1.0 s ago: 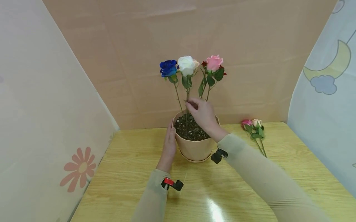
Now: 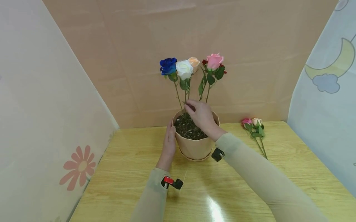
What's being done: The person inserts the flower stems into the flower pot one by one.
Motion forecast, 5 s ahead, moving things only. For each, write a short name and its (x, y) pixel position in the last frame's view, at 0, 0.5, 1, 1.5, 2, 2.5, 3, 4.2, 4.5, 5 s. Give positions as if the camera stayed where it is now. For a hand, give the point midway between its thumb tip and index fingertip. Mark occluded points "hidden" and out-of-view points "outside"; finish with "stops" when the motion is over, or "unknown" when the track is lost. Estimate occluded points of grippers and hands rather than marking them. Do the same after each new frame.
right hand: (187, 104) (185, 105) (186, 104) (195, 103) (219, 105) (244, 110) (264, 117) (272, 138) (271, 142) (271, 146)

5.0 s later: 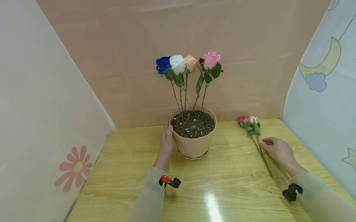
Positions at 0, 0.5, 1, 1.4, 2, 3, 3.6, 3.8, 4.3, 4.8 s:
magenta rose: (252, 137) (252, 137) (252, 137) (252, 137) (252, 137) (255, 139) (256, 131) (254, 125) (251, 101) (244, 78)
right hand: (267, 143) (266, 145) (265, 146) (265, 146) (262, 147) (266, 148) (262, 138) (258, 133) (253, 113) (241, 96)

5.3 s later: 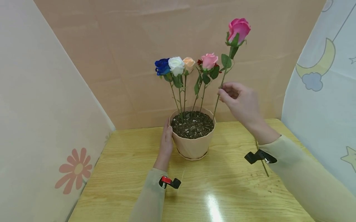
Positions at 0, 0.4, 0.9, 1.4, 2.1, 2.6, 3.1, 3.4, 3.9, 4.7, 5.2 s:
magenta rose: (226, 68) (210, 77) (196, 85) (192, 90) (189, 93) (188, 93) (189, 93) (189, 93) (189, 93) (192, 92) (193, 91)
right hand: (223, 90) (208, 93) (195, 99) (191, 104) (190, 106) (190, 106) (190, 107) (190, 108) (190, 107) (191, 106) (202, 103)

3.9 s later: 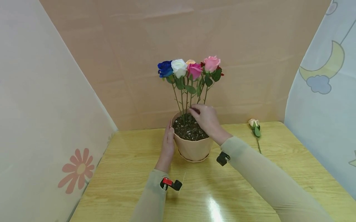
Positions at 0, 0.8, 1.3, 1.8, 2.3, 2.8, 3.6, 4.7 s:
right hand: (192, 108) (193, 107) (204, 105) (228, 109) (251, 112) (263, 120) (265, 134) (263, 143)

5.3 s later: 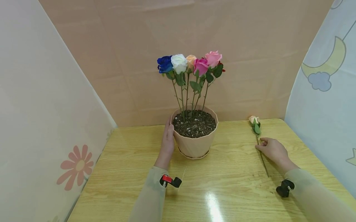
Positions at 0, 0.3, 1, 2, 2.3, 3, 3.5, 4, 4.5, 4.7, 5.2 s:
peach rose: (258, 139) (257, 139) (257, 142) (257, 123) (250, 114) (245, 93) (239, 81) (234, 69) (214, 78) (210, 83) (207, 88)
right hand: (265, 144) (266, 144) (270, 146) (260, 127) (255, 121) (247, 106) (238, 99) (228, 90) (212, 96) (210, 99) (206, 103)

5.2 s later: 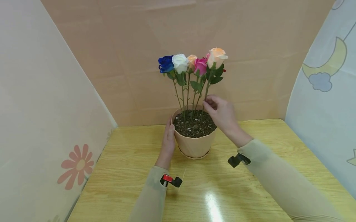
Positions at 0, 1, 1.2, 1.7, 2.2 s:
peach rose: (208, 87) (209, 92) (207, 93) (210, 93) (215, 92)
right hand: (207, 103) (207, 107) (207, 108) (206, 109) (209, 109)

